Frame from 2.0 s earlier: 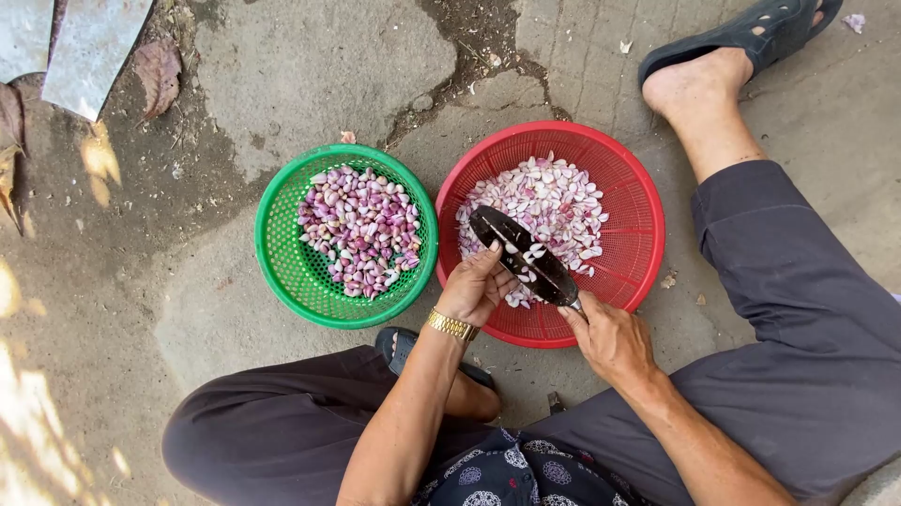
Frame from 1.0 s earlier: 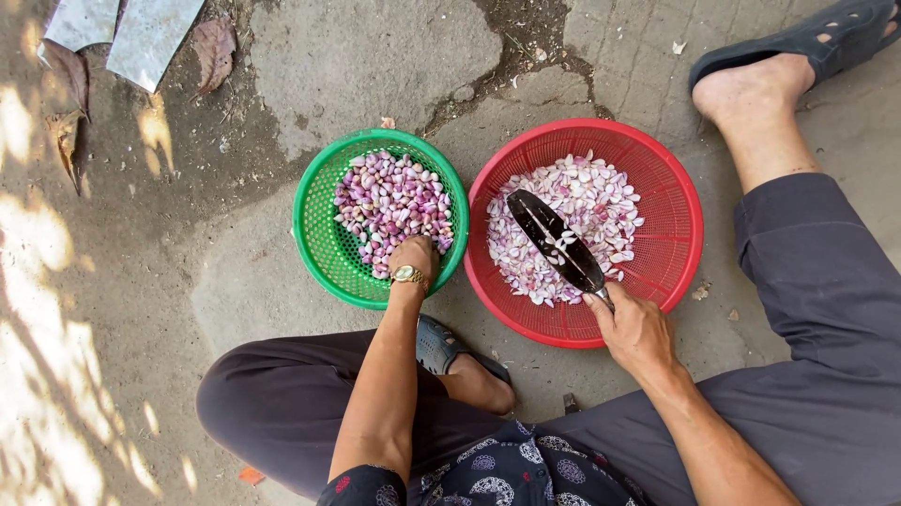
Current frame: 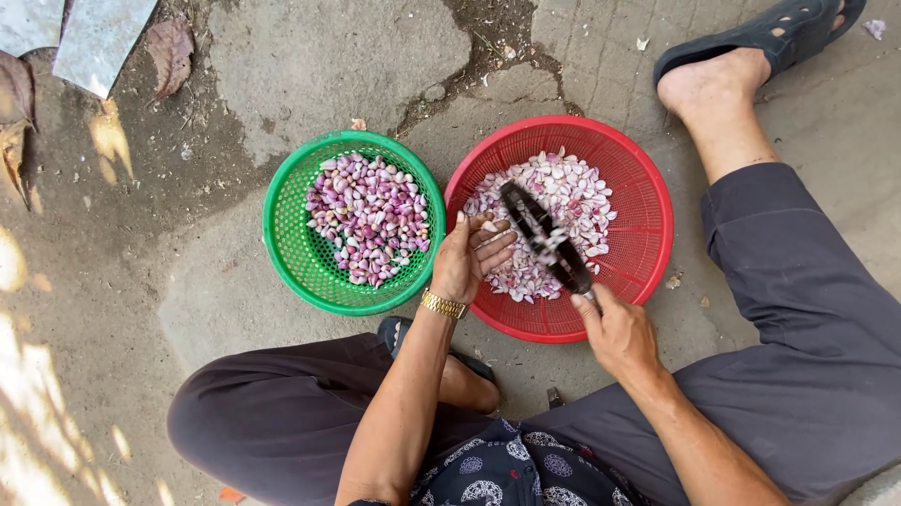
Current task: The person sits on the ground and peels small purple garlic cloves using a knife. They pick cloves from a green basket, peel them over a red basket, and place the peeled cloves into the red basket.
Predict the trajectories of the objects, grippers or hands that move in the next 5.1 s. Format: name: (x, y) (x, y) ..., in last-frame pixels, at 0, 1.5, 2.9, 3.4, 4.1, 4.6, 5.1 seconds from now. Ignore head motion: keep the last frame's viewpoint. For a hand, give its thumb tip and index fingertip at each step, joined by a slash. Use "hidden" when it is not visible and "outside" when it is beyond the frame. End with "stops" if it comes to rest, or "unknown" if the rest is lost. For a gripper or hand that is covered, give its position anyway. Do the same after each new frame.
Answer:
dark wide-bladed slicing knife: (549, 242) (573, 244) (536, 272) (535, 268) (540, 260) (548, 247) (546, 248)
left hand: (458, 215)/(486, 216) (529, 266)/(533, 257) (473, 231)/(506, 233) (493, 238)/(510, 239) (500, 242)/(515, 244) (412, 246)/(407, 242) (417, 236)/(418, 238)
right hand: (787, 29)/(727, 28) (899, 307)/(886, 301) (574, 322)/(584, 324) (575, 322)/(586, 324) (578, 315)/(591, 318) (580, 303)/(592, 312) (574, 305)/(585, 310)

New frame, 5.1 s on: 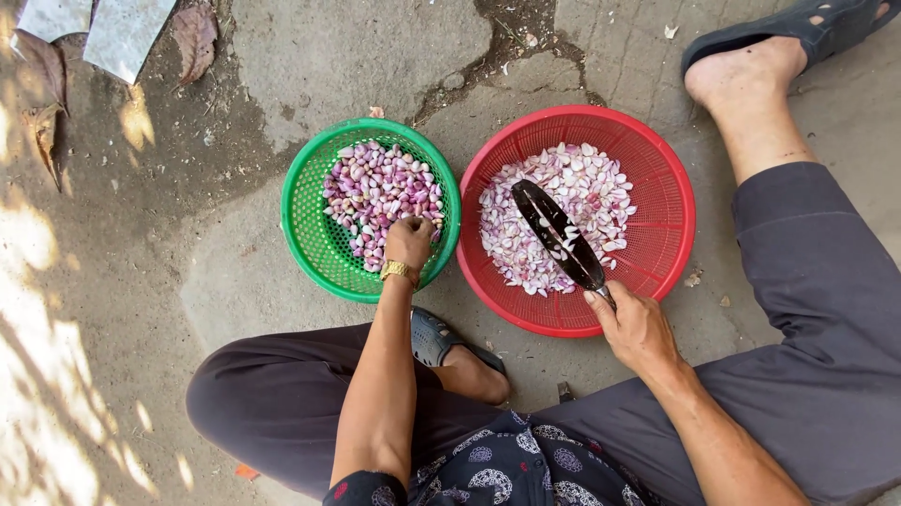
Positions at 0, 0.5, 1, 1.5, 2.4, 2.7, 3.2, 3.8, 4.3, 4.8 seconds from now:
dark wide-bladed slicing knife: (562, 239) (549, 249) (550, 251) (551, 249) (563, 240) (551, 246) (562, 237) (551, 256) (558, 246) (568, 230)
left hand: (430, 226)/(431, 228) (487, 210)/(513, 218) (512, 228)/(521, 233) (519, 228)/(530, 233) (441, 234)/(435, 234) (477, 207)/(484, 211) (523, 235)/(543, 243) (511, 226)/(528, 230) (532, 234)/(535, 238) (415, 233)/(408, 228)

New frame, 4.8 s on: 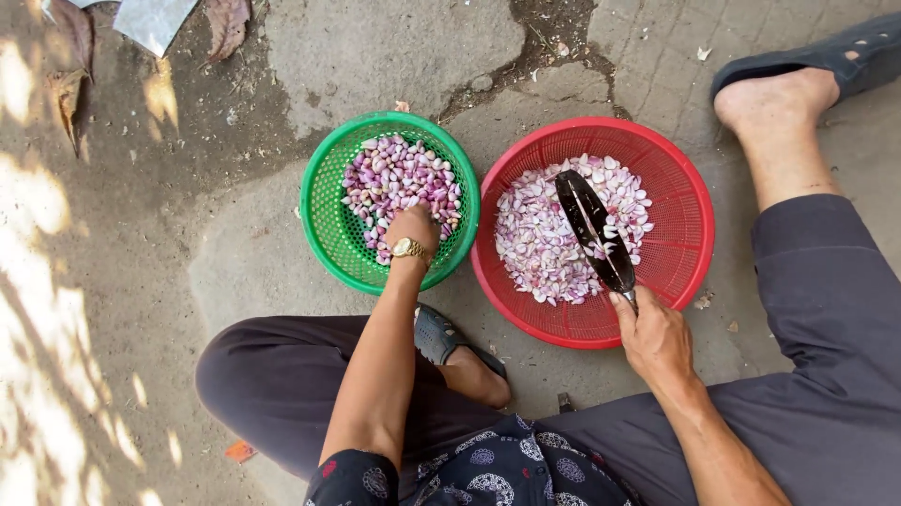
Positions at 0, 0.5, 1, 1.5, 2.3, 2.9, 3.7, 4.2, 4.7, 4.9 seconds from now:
dark wide-bladed slicing knife: (597, 236) (593, 240) (578, 251) (572, 259) (575, 257) (588, 245) (564, 265) (577, 255) (592, 238) (573, 262)
left hand: (434, 226)/(428, 221) (437, 213)/(435, 218) (520, 214)/(530, 227) (540, 228)/(552, 233) (549, 235)/(558, 243) (452, 234)/(442, 231) (517, 211)/(539, 221) (548, 228)/(562, 241) (557, 245)/(574, 253) (544, 232)/(556, 237)
right hand: (612, 298)/(622, 310) (613, 302)/(622, 312) (606, 312)/(617, 316) (603, 319)/(615, 325) (605, 314)/(618, 323) (608, 305)/(617, 319) (596, 321)/(608, 325) (608, 314)/(614, 321) (610, 301)/(620, 312) (604, 322)/(613, 329)

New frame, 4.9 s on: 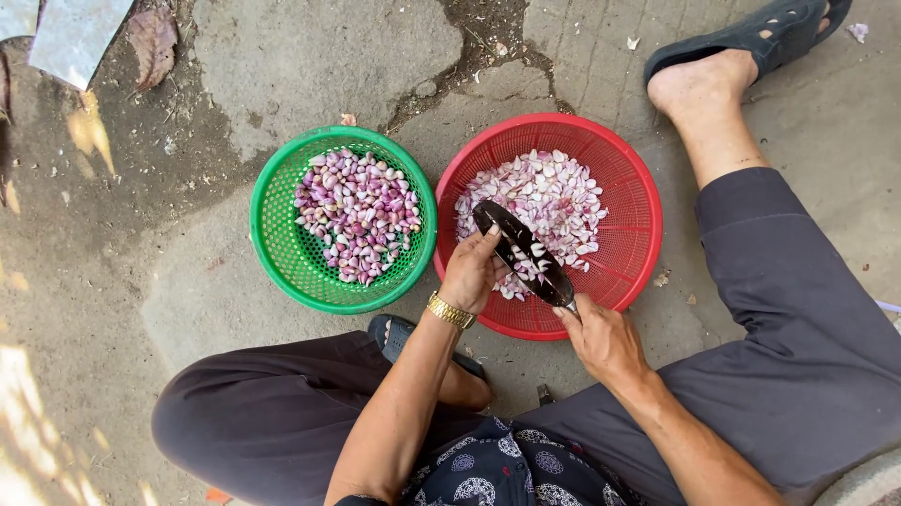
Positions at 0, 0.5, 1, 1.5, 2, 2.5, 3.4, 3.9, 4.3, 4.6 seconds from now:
dark wide-bladed slicing knife: (527, 257) (532, 247) (552, 231) (544, 233) (534, 242) (528, 247) (551, 230) (530, 232) (518, 232) (545, 194)
left hand: (493, 232)/(507, 235) (508, 238)/(512, 247) (406, 221)/(407, 217) (394, 247)/(386, 248) (467, 219)/(483, 226) (496, 233)/(503, 237) (405, 218)/(407, 216) (387, 242)/(379, 243) (385, 206)/(394, 213) (442, 197)/(449, 196)
right hand: (563, 312)/(574, 318) (565, 304)/(580, 309) (575, 290)/(585, 302) (568, 290)/(580, 303) (564, 299)/(575, 302) (566, 301)/(573, 303) (573, 289)/(584, 300) (554, 287)/(563, 293) (541, 285)/(544, 302) (571, 262)/(574, 276)

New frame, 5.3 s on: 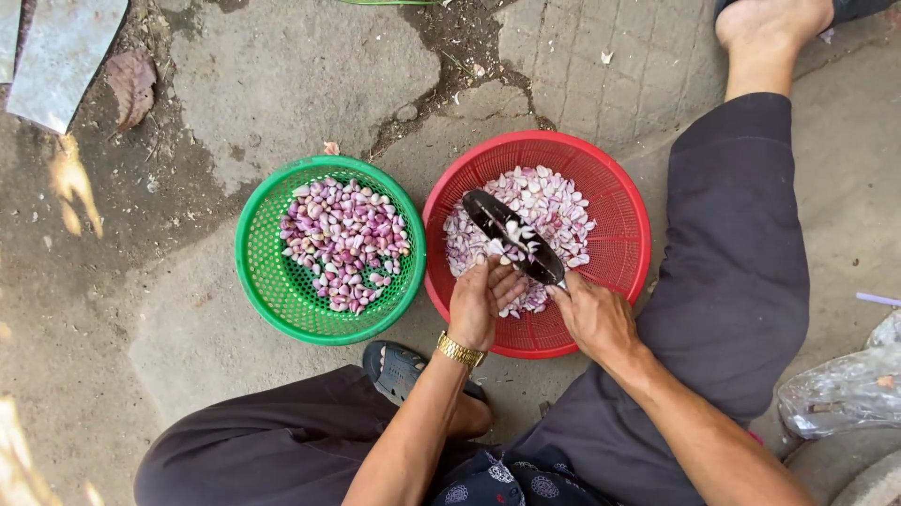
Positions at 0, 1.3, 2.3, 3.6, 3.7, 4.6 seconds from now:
dark wide-bladed slicing knife: (517, 240) (523, 269) (545, 245) (519, 277) (519, 271) (524, 271)
left hand: (479, 258)/(501, 258) (492, 255)/(503, 260) (522, 275)/(520, 268) (463, 244)/(489, 253) (484, 251)/(504, 262) (488, 256)/(496, 249)
right hand: (555, 295)/(567, 294) (563, 323)/(575, 320) (570, 306)/(585, 306) (558, 328)/(571, 322) (561, 321)/(573, 318) (566, 325)/(578, 316)

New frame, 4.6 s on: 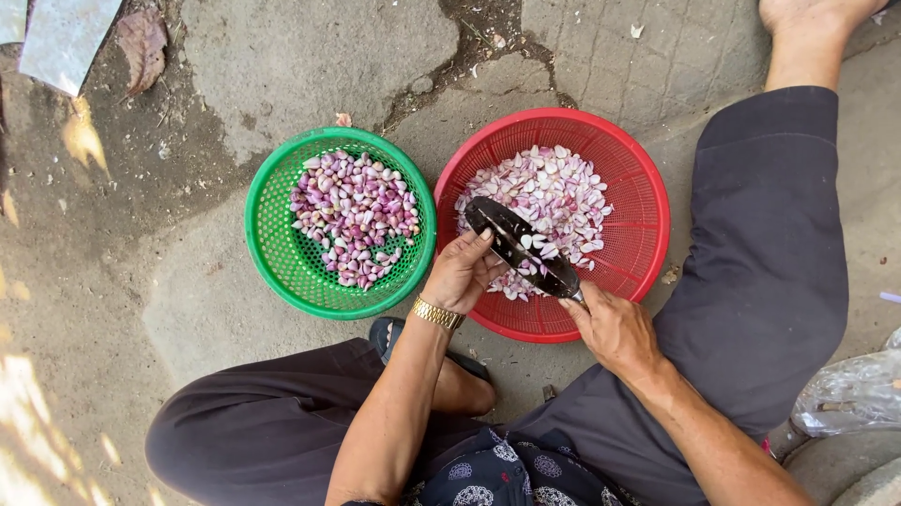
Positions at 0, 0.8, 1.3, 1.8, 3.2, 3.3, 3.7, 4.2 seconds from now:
dark wide-bladed slicing knife: (525, 250) (546, 219) (537, 226) (539, 233) (525, 255) (523, 254) (528, 240) (523, 251)
left hand: (488, 236)/(496, 228) (346, 230)/(322, 230) (378, 231)/(373, 228) (451, 224)/(475, 218) (493, 237)/(496, 241) (490, 239)/(499, 241) (503, 240)/(516, 240) (484, 236)/(497, 241)
right hand: (567, 305)/(580, 296) (573, 283)/(589, 284) (567, 288)/(584, 285) (571, 295)/(581, 286) (566, 312)/(577, 307) (563, 309)/(577, 306) (569, 295)/(572, 296) (564, 307)/(576, 300)

